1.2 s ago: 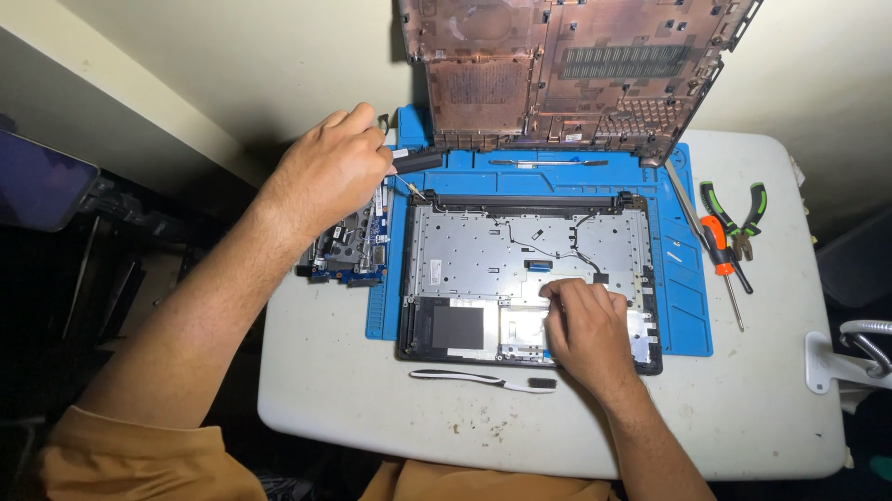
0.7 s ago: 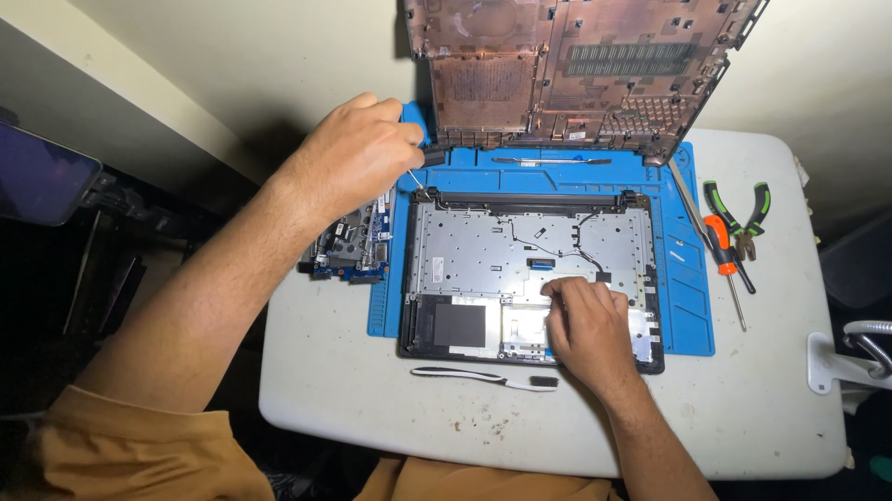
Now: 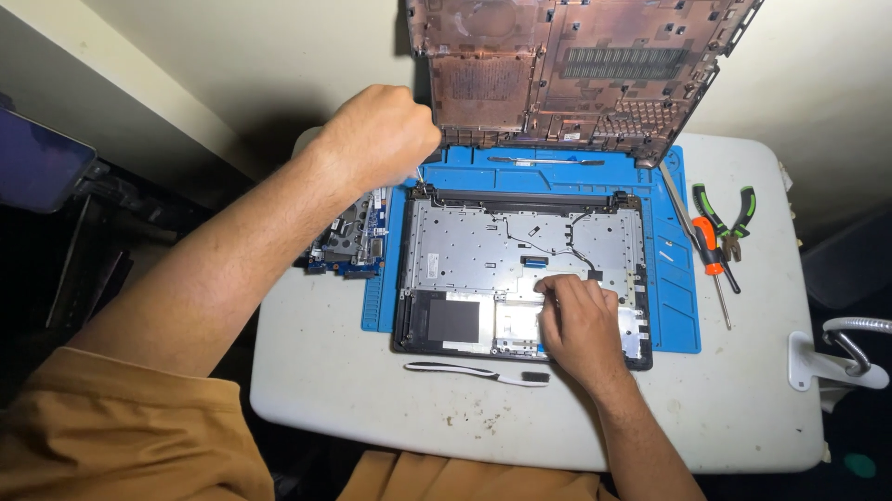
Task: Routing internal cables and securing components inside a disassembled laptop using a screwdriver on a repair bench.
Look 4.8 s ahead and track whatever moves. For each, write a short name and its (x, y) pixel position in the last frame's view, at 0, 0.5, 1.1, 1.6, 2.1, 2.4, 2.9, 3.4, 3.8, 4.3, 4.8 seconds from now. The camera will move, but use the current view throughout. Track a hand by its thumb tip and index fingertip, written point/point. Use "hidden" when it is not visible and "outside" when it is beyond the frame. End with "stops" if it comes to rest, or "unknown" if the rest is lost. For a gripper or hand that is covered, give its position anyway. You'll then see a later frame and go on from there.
thin precision screwdriver: (418, 173) (421, 180) (414, 172) (415, 172) (417, 175) (421, 177) (422, 174) (412, 163) (365, 322) stops
left hand: (400, 140)/(386, 154) (442, 166)/(377, 154) (417, 164)/(379, 153) (414, 170)/(384, 148) (393, 131)/(384, 151) (405, 131)/(389, 152) (419, 131)/(400, 148) (382, 189)/(371, 184) (362, 343)/(357, 331) (363, 347)/(365, 335) (367, 341)/(364, 334)

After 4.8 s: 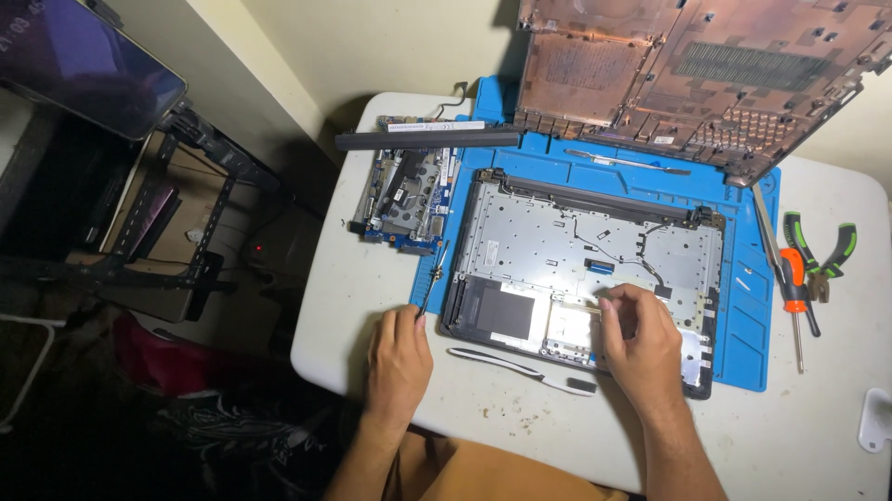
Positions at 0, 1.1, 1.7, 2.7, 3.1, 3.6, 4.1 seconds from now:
long black laptop battery: (429, 138) (429, 138) (423, 135) (506, 152) (570, 167) (605, 170) (603, 169)
perforated metal drive bracket: (413, 191) (413, 191) (413, 186) (447, 205) (481, 207) (490, 172) (512, 139)
left hand: (420, 320)/(417, 312) (382, 276)/(379, 267) (435, 209)/(382, 175) (448, 237)/(422, 208) (477, 243)/(455, 214) (463, 200)/(466, 176) (485, 166)/(495, 139)
right hand: (607, 305)/(612, 296) (465, 186)/(466, 166) (467, 143)/(472, 106) (566, 164)/(563, 134) (638, 189)/(633, 159) (665, 198)/(672, 172) (656, 185)/(671, 162)

